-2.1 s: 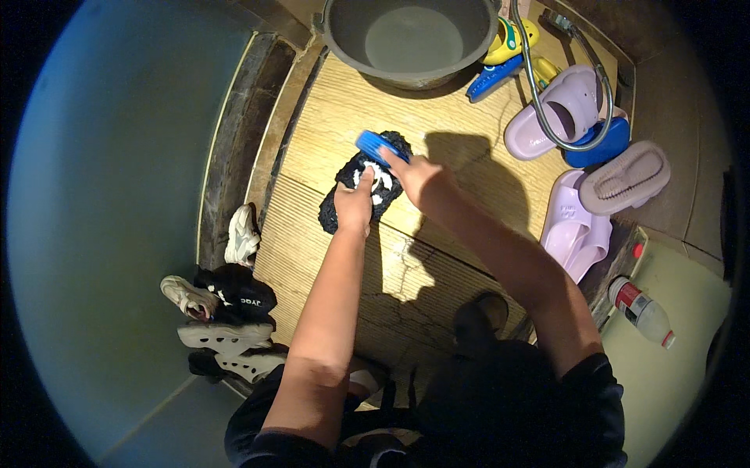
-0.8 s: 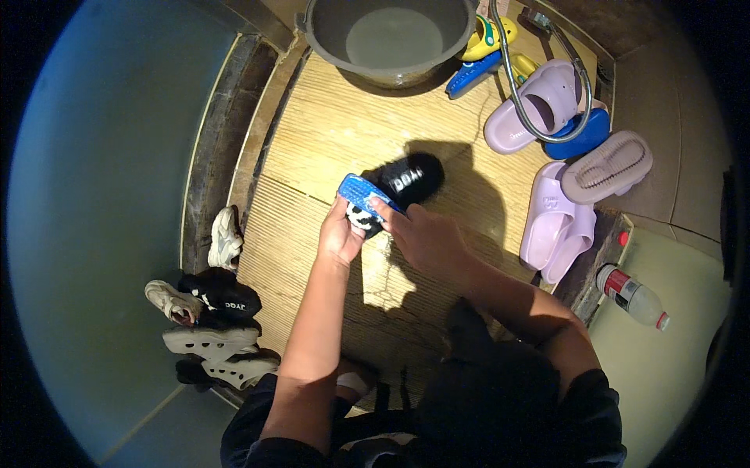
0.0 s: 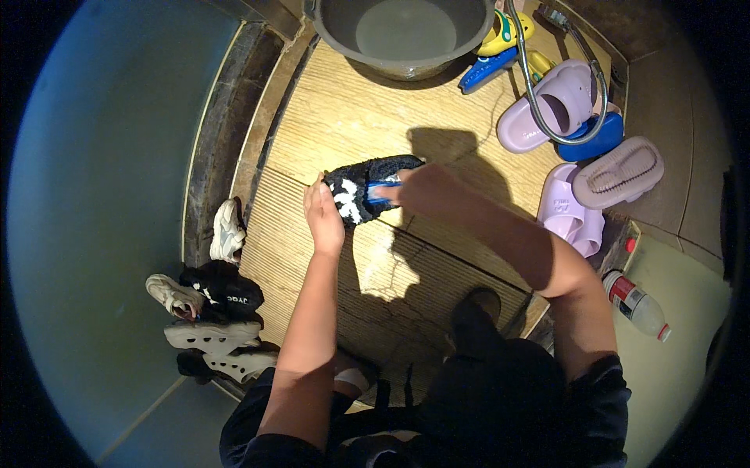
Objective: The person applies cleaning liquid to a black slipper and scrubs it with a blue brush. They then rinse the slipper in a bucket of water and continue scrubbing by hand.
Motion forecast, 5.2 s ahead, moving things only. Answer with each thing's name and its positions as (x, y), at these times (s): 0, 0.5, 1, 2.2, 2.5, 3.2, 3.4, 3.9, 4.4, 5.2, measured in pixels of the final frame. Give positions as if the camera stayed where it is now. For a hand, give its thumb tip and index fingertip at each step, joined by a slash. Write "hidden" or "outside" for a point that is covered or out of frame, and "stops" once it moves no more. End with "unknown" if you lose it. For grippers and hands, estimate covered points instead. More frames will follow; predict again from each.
black fuzzy slipper with white logo: (369, 191) (347, 185) (368, 178) (389, 188) (391, 187) (389, 213) (399, 206) (412, 203) (415, 206) (389, 211)
blue scrub brush: (383, 192) (358, 176) (378, 172) (400, 184) (411, 176) (365, 234) (377, 214) (385, 241) (436, 191) (401, 217)
left hand: (326, 185)/(323, 175) (302, 182)/(306, 170) (323, 168)/(325, 159) (346, 175)/(346, 165) (346, 177)/(344, 168) (327, 207)/(362, 209) (345, 205)/(372, 197) (372, 219)/(392, 210) (381, 217)/(394, 206) (347, 191)/(369, 204)
right hand: (394, 199)/(395, 195) (373, 182)/(364, 179) (390, 168)/(392, 166) (413, 188)/(407, 189) (435, 184)/(422, 172) (398, 265)/(382, 236) (413, 240)/(397, 216) (420, 264)/(404, 240) (459, 227)/(454, 198) (418, 231)/(413, 214)

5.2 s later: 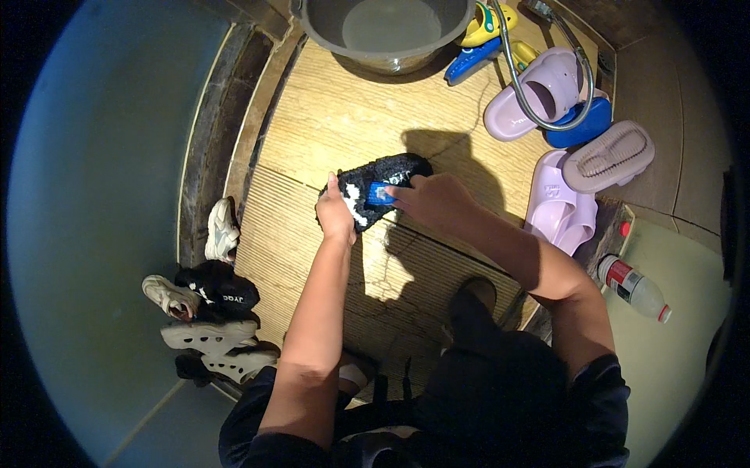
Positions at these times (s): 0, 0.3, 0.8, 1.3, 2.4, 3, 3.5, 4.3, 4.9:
black fuzzy slipper with white logo: (371, 191) (381, 185) (378, 181) (371, 183) (398, 185) (379, 170) (383, 176) (370, 172) (377, 179)
blue scrub brush: (383, 194) (419, 169) (391, 171) (386, 188) (406, 159) (365, 196) (356, 213) (432, 108) (432, 120)
left hand: (328, 173)/(351, 186) (339, 184)/(337, 191) (345, 186)/(329, 175) (349, 187)/(323, 177) (378, 189)/(381, 194) (388, 207)/(381, 204) (400, 211)/(394, 218) (385, 203)/(382, 207) (390, 208)/(384, 219)
right hand: (401, 207)/(395, 191) (447, 183)/(434, 167) (401, 173)/(401, 165) (408, 195)/(395, 185) (424, 178)/(417, 159) (399, 219)/(387, 193) (391, 220)/(383, 202) (451, 128)/(447, 139) (448, 154)/(445, 144)

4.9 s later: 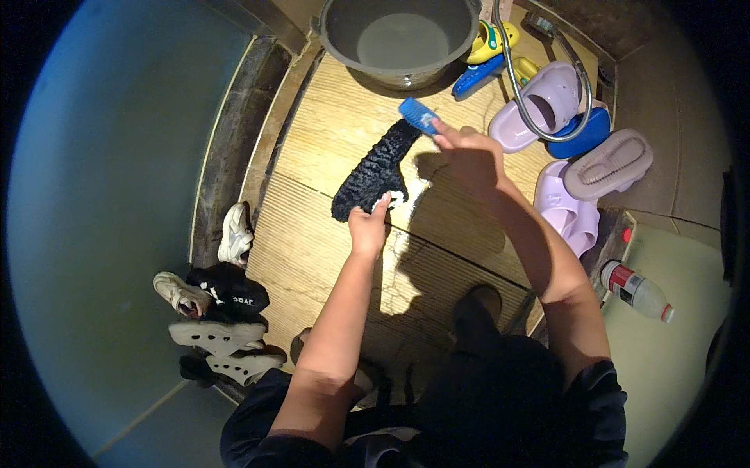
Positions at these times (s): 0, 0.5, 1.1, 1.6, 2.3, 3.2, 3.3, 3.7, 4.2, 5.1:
black fuzzy slipper with white logo: (376, 171) (373, 167) (375, 152) (373, 152) (368, 163) (357, 165) (359, 162) (348, 155) (340, 166) (345, 173)
blue scrub brush: (421, 117) (420, 110) (400, 121) (398, 118) (382, 172) (351, 105) (356, 93) (349, 123) (340, 106) (328, 175)
left hand: (387, 195)/(383, 207) (365, 183)/(377, 185) (347, 174)/(364, 158) (348, 172)/(366, 157) (353, 181)/(365, 172) (351, 176)/(360, 164) (352, 175)/(362, 162) (346, 168)/(357, 157) (366, 193)/(316, 191) (337, 203)/(326, 186)
right hand: (434, 145)/(432, 138) (442, 132)/(438, 113) (424, 146)/(417, 128) (418, 145)/(413, 128) (407, 192)/(397, 178) (373, 122)/(369, 106) (371, 107)/(370, 91) (373, 140)/(368, 127) (353, 123)/(351, 109) (353, 184)/(345, 165)

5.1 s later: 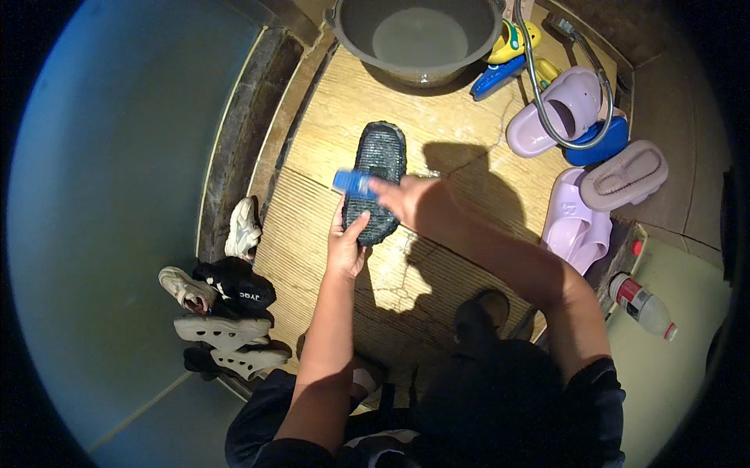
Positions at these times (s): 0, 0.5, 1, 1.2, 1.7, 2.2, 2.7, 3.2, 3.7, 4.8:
black fuzzy slipper with white logo: (375, 183) (374, 178) (376, 175) (377, 172) (376, 171) (378, 170) (375, 172) (379, 166) (379, 159) (364, 170)
blue scrub brush: (359, 185) (364, 197) (385, 192) (393, 151) (394, 158) (365, 169) (394, 135) (395, 111) (397, 133) (350, 176)
left hand: (365, 214)/(354, 194) (359, 205)/(351, 191) (358, 199)/(354, 188) (358, 195)/(354, 184) (360, 196)/(355, 184) (363, 193)/(359, 183) (352, 191)/(355, 184) (353, 185)/(362, 184) (353, 179)/(359, 177) (351, 195)/(345, 187)
right hand: (384, 196)/(376, 176) (389, 201)/(381, 184) (407, 208)/(399, 189) (415, 176)/(413, 162) (417, 185)/(411, 170) (383, 178)/(380, 163) (407, 159)/(403, 145) (407, 133)/(404, 119) (412, 161)/(407, 140) (376, 184)/(366, 168)

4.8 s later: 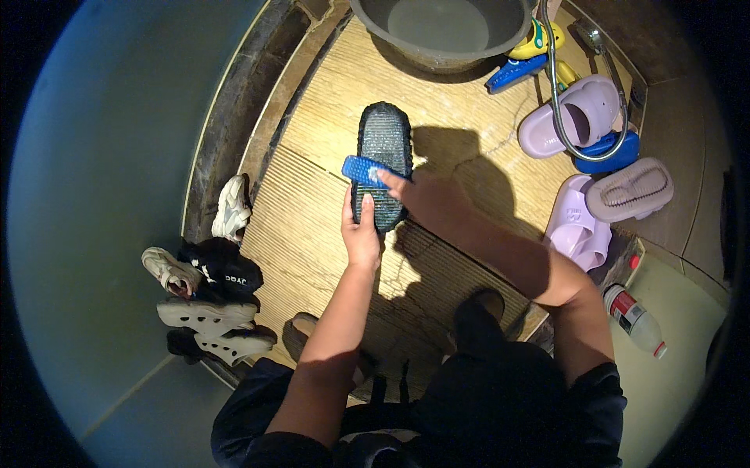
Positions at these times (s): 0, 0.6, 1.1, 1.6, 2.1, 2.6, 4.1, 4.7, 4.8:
black fuzzy slipper with white logo: (383, 166) (394, 177) (420, 183) (423, 170) (422, 178) (419, 178) (429, 179) (412, 160) (412, 157)
blue scrub brush: (369, 173) (405, 187) (474, 170) (448, 146) (419, 170) (409, 171) (497, 157) (463, 130) (450, 118)
left hand: (367, 196)/(357, 184) (385, 203)/(366, 199) (419, 142)/(402, 140) (408, 210)/(399, 194) (404, 209)/(396, 200) (405, 208)/(397, 202) (408, 207)/(397, 201) (392, 184)/(382, 183) (393, 180)/(383, 180)
right hand: (399, 186)/(389, 165) (431, 216)/(426, 190) (486, 213)/(486, 186) (473, 176)/(462, 154) (446, 194)/(437, 171) (435, 185)/(422, 167) (513, 186)/(507, 163) (483, 150)/(475, 138) (475, 142)/(467, 130)

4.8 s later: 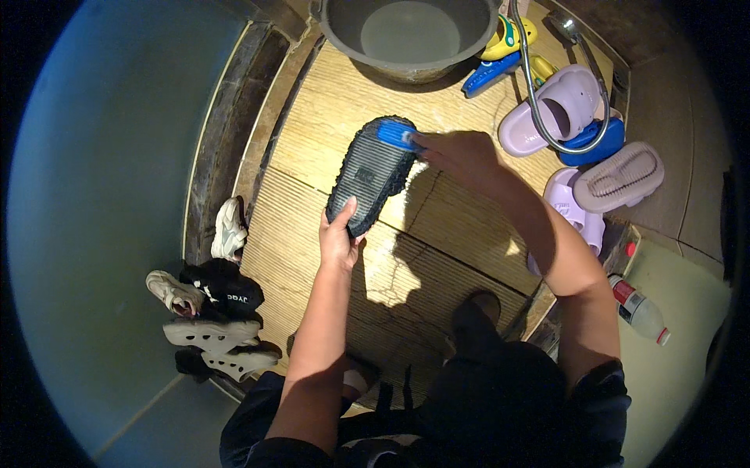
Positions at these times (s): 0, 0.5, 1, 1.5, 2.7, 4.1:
black fuzzy slipper with white logo: (371, 174) (374, 181) (349, 190) (365, 187) (380, 157) (356, 178)
blue scrub brush: (401, 136) (358, 204) (407, 136) (388, 173) (380, 104) (331, 188)
left hand: (354, 197)/(348, 198) (355, 211)/(348, 206) (352, 245)/(344, 217) (380, 232)/(366, 208) (355, 144)/(374, 136) (371, 187)/(380, 201)
right hand: (425, 155)/(419, 144) (387, 214)/(379, 200) (427, 171)/(424, 150) (410, 203)/(403, 178) (398, 129)/(390, 109) (373, 195)/(363, 175)

